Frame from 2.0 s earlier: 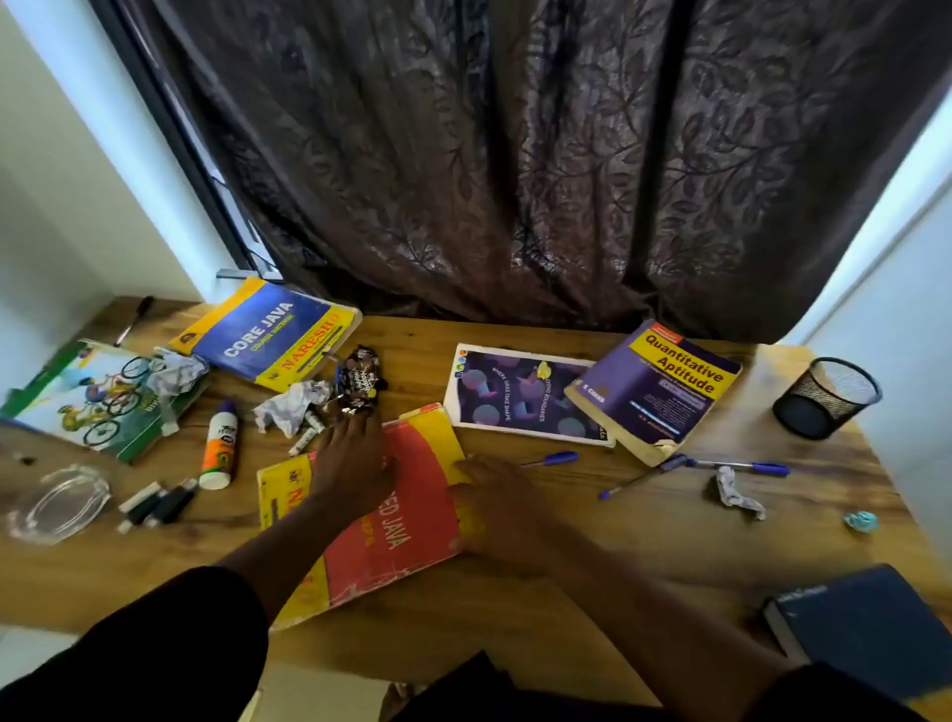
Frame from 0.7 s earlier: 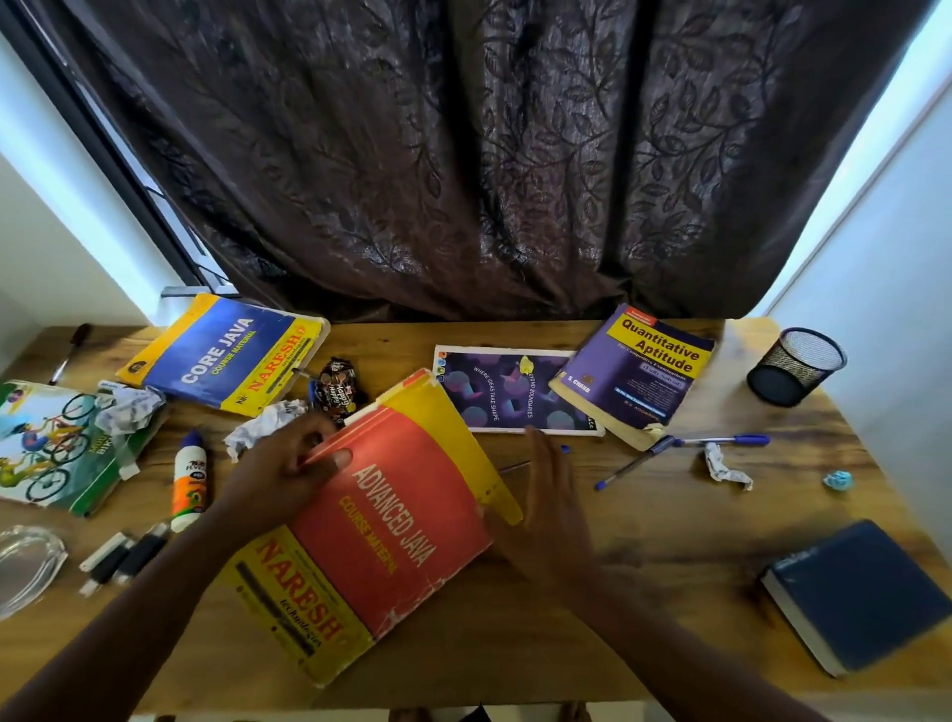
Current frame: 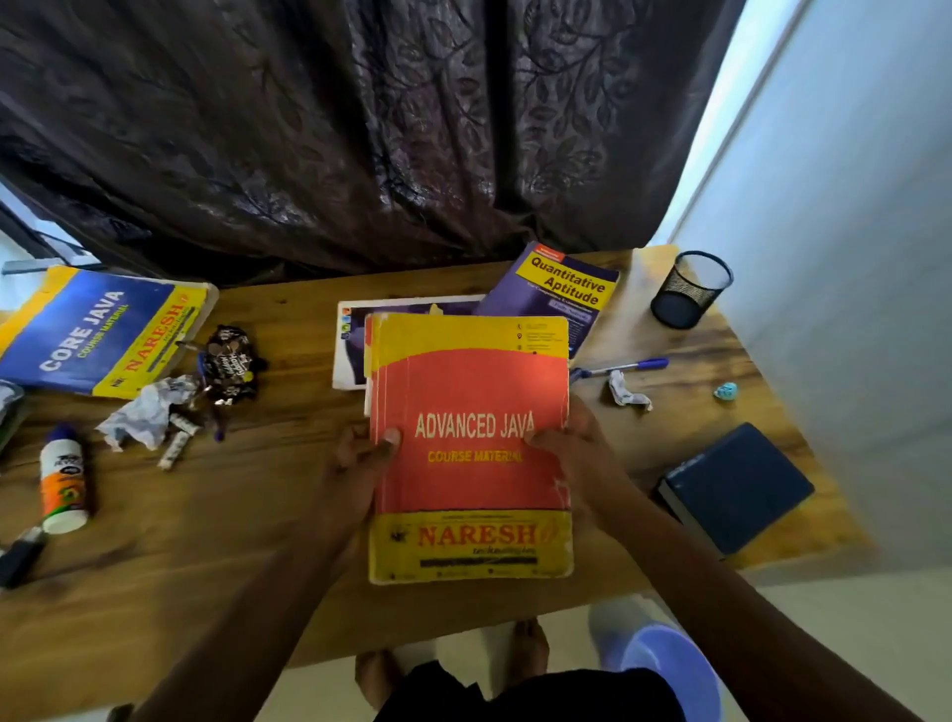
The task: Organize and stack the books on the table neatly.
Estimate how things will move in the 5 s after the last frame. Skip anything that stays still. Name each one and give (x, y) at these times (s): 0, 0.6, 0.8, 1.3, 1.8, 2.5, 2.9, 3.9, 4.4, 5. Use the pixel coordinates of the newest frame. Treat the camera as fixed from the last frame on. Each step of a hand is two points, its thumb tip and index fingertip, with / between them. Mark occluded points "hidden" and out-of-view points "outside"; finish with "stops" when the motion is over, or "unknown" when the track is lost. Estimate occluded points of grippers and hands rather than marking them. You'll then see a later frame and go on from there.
red and yellow Advanced Java book: (470, 447) (555, 546) (554, 536) (541, 496) (538, 489) (526, 464) stops
purple patterned notebook: (402, 330) (402, 330) (402, 330) (402, 330) (402, 330) (415, 340) (409, 333) (302, 345) (312, 482) (313, 503)
left hand: (396, 429)/(391, 430) (485, 538)/(470, 525) (484, 514)/(467, 529) (468, 470)/(453, 488) (459, 452)/(439, 468) (358, 327)/(342, 292) (353, 302)/(355, 306) (226, 345)/(231, 331) (265, 526)/(258, 528) (270, 518)/(245, 530)
right hand: (526, 440)/(529, 403) (599, 504)/(580, 484) (590, 484)/(588, 471) (572, 449)/(596, 454) (575, 449)/(604, 400) (373, 408)/(374, 363) (354, 398)/(373, 373) (360, 368)/(369, 363) (378, 467)/(379, 440) (379, 472)/(383, 419)

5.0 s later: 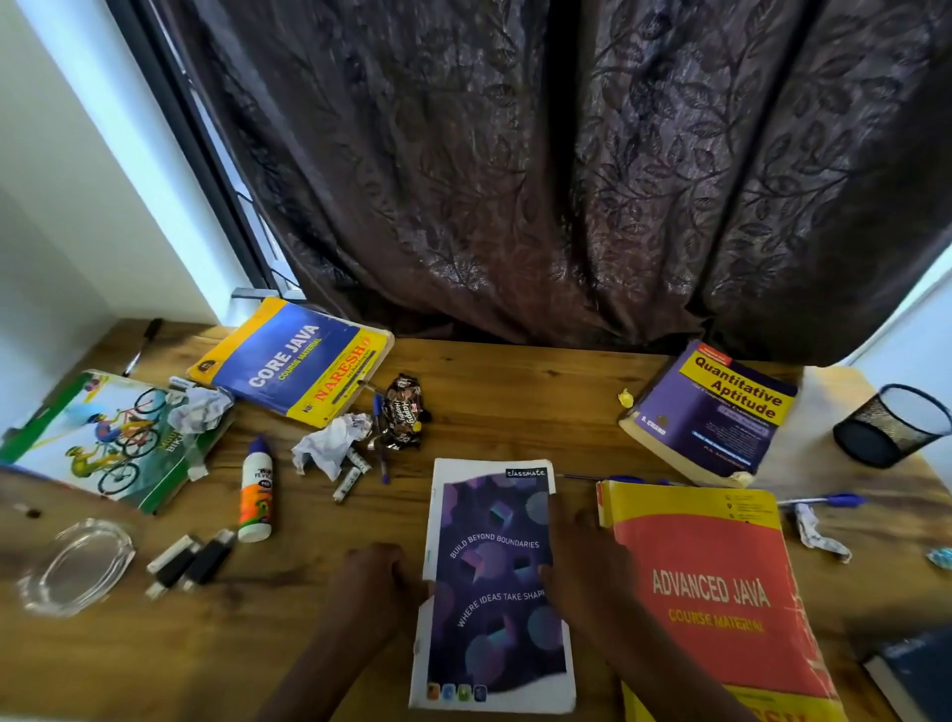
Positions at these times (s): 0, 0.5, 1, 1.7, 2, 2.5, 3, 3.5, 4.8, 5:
purple patterned notebook: (492, 581) (464, 539) (464, 539) (464, 539) (464, 539) (464, 539) (464, 539) (464, 539) hidden hidden
green Mountain Biking notebook: (116, 439) (116, 439) (86, 433) (86, 417) (53, 377) (24, 270) (362, 378) (511, 536) (491, 569) (491, 569)
left hand: (434, 580)/(412, 587) (223, 461)/(195, 459) (180, 440)/(97, 443) (65, 414)/(58, 416) (28, 373)/(36, 372) outside (296, 373)/(307, 347) (453, 517)/(450, 515) (358, 454)/(365, 453) (292, 398)/(285, 409)
right hand: (538, 557)/(547, 500) (343, 521)/(334, 490) (263, 579)/(219, 516) (266, 586)/(227, 516) (267, 586)/(225, 516) (269, 585)/(232, 512) (467, 402)/(441, 419) (547, 523)/(551, 511) (514, 512)/(541, 471) (453, 444)/(473, 415)

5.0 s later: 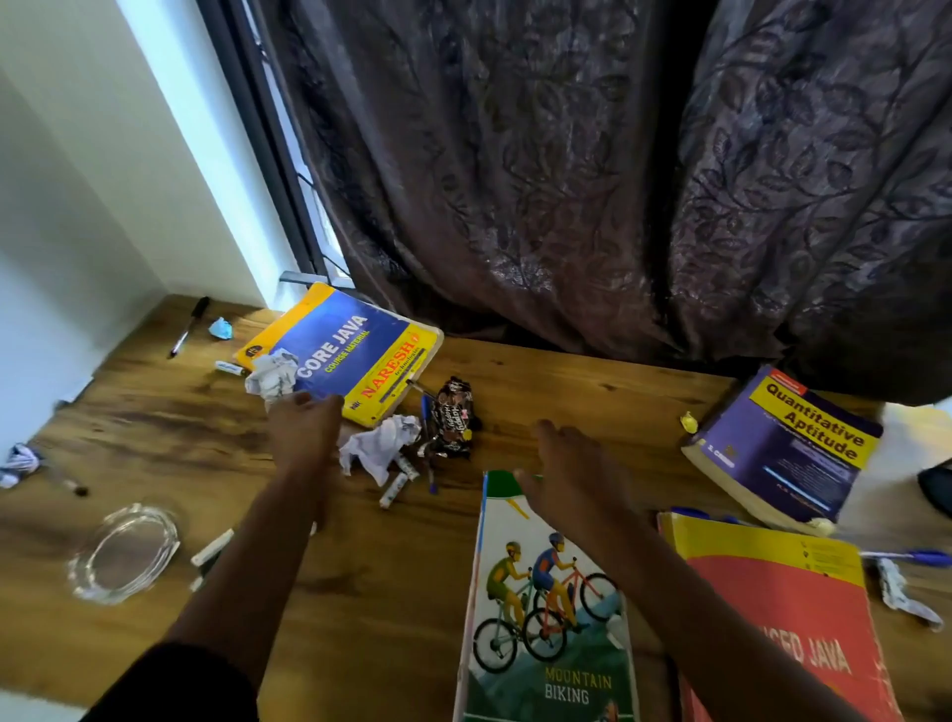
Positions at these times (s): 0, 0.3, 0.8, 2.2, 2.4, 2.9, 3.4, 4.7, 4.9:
blue and yellow Core Java book: (342, 351) (340, 351) (342, 349) (529, 322) (574, 366) (686, 552) (711, 647) outside outside
left hand: (349, 399)/(339, 410) (348, 385)/(341, 384) (344, 382)/(331, 388) (433, 355)/(467, 333) (502, 410)/(537, 397) (661, 603)/(655, 561) (688, 650)/(690, 646) (758, 458)/(729, 452) (747, 447)/(733, 440)
right hand: (515, 464)/(536, 434) (475, 434)/(490, 397) (473, 451)/(488, 404) (545, 373)/(512, 375) (701, 398)/(623, 399) (791, 563)/(805, 527) (846, 654)/(874, 622) (829, 486)/(837, 473) (828, 481)/(835, 471)

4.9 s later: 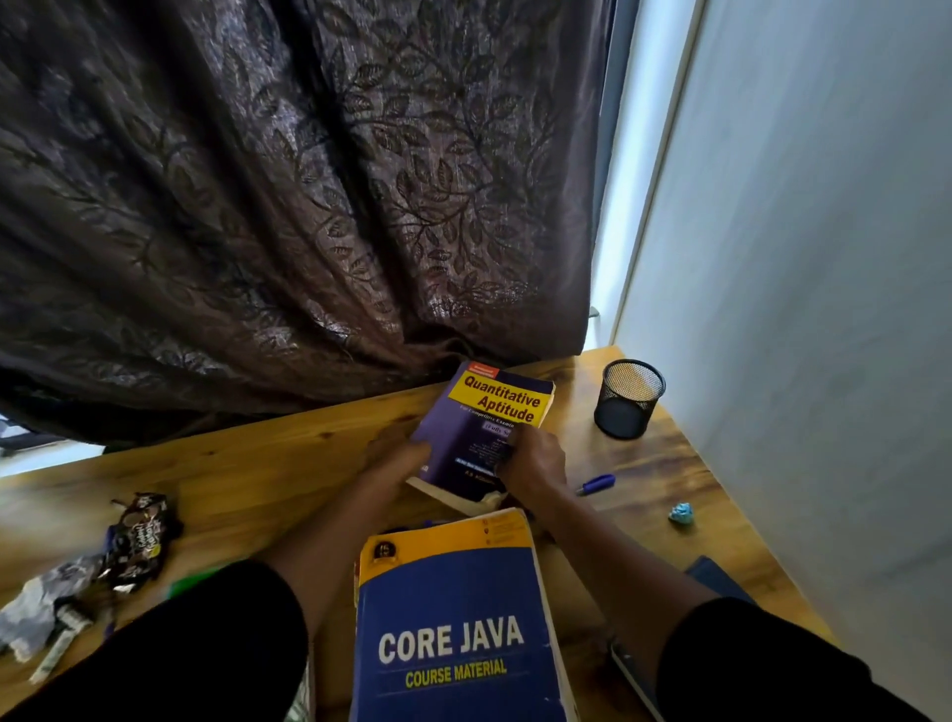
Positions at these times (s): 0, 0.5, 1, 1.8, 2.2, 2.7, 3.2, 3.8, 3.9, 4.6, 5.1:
purple Quantitative Aptitude book: (479, 435) (488, 415) (500, 403) (459, 650) (459, 646) (465, 640) stops
small dark blue book: (669, 633) (669, 633) (669, 633) (669, 633) (669, 633) (669, 633) (704, 653) (714, 652) (712, 647) (481, 613) (446, 639)
left hand: (427, 448)/(418, 446) (442, 388)/(439, 391) (442, 393)/(444, 399) (410, 708)/(378, 680) (414, 699)/(375, 622) (431, 711)/(384, 622) (671, 677)/(662, 599) (704, 631)/(664, 614) (698, 617)/(663, 612) (457, 613)/(441, 601) (425, 646)/(404, 641)
right hand: (496, 452)/(503, 440) (498, 437)/(519, 435) (544, 432)/(534, 436) (514, 641)/(506, 633) (509, 635)/(509, 602) (514, 634)/(522, 592) (680, 658)/(746, 605) (695, 693)/(775, 649) (694, 688)/(768, 644) (513, 616)/(532, 567) (471, 631)/(486, 572)

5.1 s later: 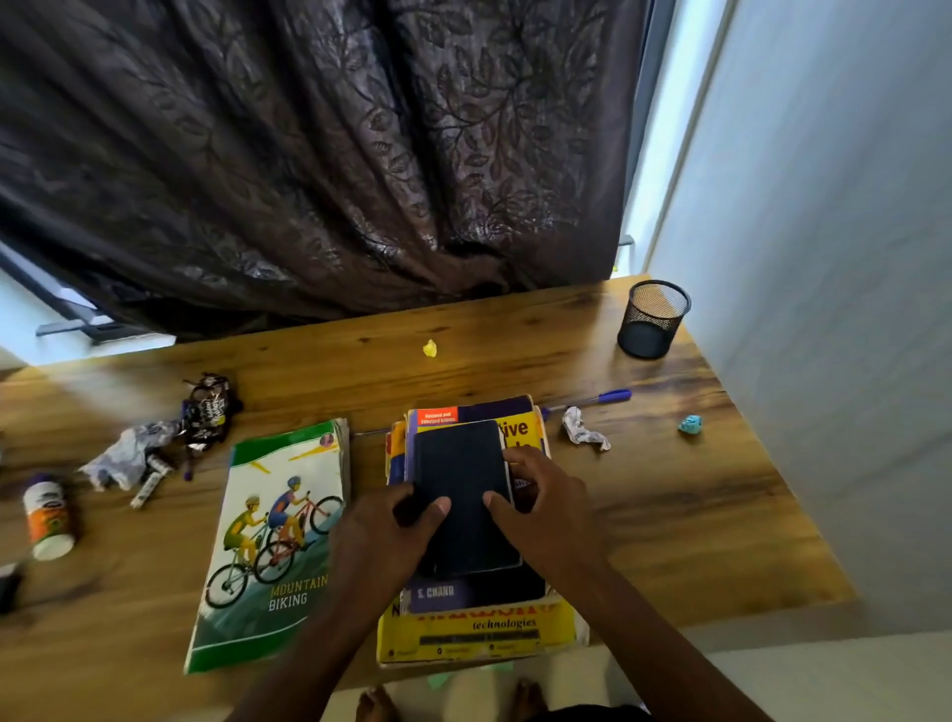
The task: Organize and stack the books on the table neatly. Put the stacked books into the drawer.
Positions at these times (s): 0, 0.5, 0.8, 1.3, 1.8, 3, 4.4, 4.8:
wooden desk drawer: hidden hidden hidden outside (439, 656) (521, 662) (504, 717) (511, 688)
left hand: (446, 493)/(428, 493) (455, 503)/(445, 489) (430, 507)/(428, 493) (363, 698)/(384, 701) (297, 689)/(359, 681) outside outside outside
right hand: (486, 488)/(502, 445) (491, 498)/(513, 458) (496, 499)/(522, 459) (414, 718)/(408, 708) (555, 636)/(528, 661) (602, 713)/outside outside outside

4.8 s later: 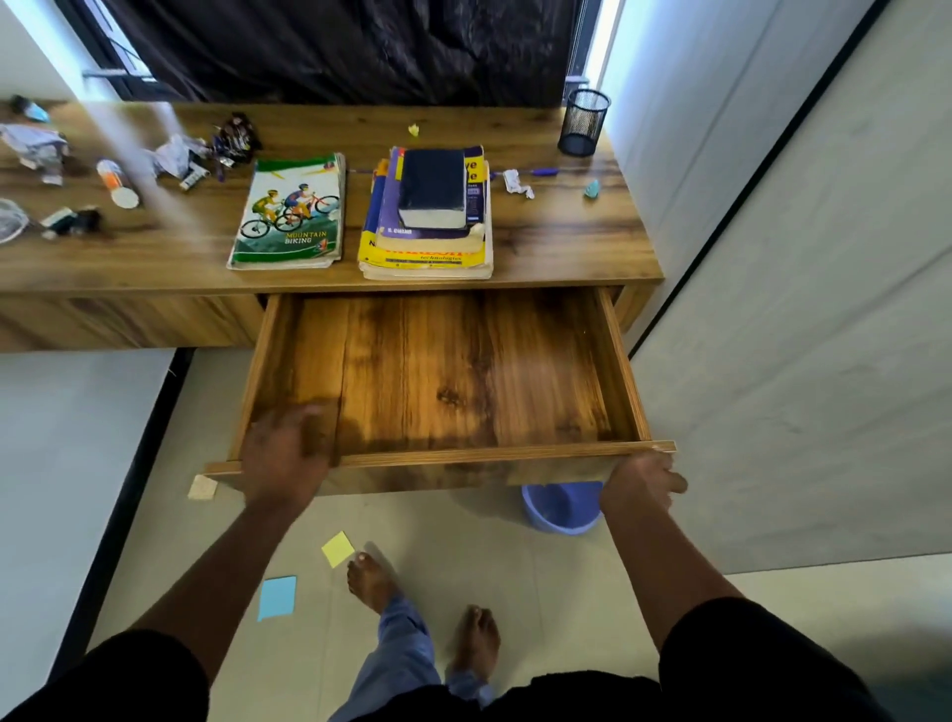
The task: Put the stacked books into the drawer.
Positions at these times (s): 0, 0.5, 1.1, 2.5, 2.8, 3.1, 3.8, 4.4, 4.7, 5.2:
red and yellow Advanced Java book: (427, 274) (427, 274) (427, 274) (427, 274) (427, 274) (427, 274) (434, 284) (432, 343) (442, 381) (492, 496)
blue and yellow Core Java book: (425, 253) (425, 253) (425, 253) (425, 253) (425, 253) (425, 253) (433, 262) (432, 320) (440, 360) (491, 474)
purple Quantitative Aptitude book: (431, 197) (431, 197) (431, 197) (431, 197) (431, 197) (431, 197) (436, 204) (440, 253) (450, 283) (500, 386)
small dark blue book: (433, 186) (433, 186) (433, 186) (433, 186) (433, 186) (433, 186) (439, 191) (443, 243) (451, 276) (503, 381)
wooden desk drawer: (443, 387) (440, 389) (443, 393) (451, 436) stops
left hand: (325, 437)/(316, 416) (414, 441)/(403, 470) (420, 461)/(401, 469) (400, 442)/(391, 448) (376, 252)/(368, 260) (387, 191)/(377, 210) (425, 187)/(395, 217) (422, 240)/(402, 260) (428, 281)/(395, 280) (477, 396)/(447, 371)
right hand: (647, 472)/(656, 472) (571, 436)/(590, 426) (450, 465)/(478, 483) (463, 429)/(471, 433) (473, 269)/(485, 277) (460, 189)/(490, 209) (440, 188)/(472, 221) (447, 247)/(473, 272) (460, 294)/(466, 296) (517, 413)/(522, 398)

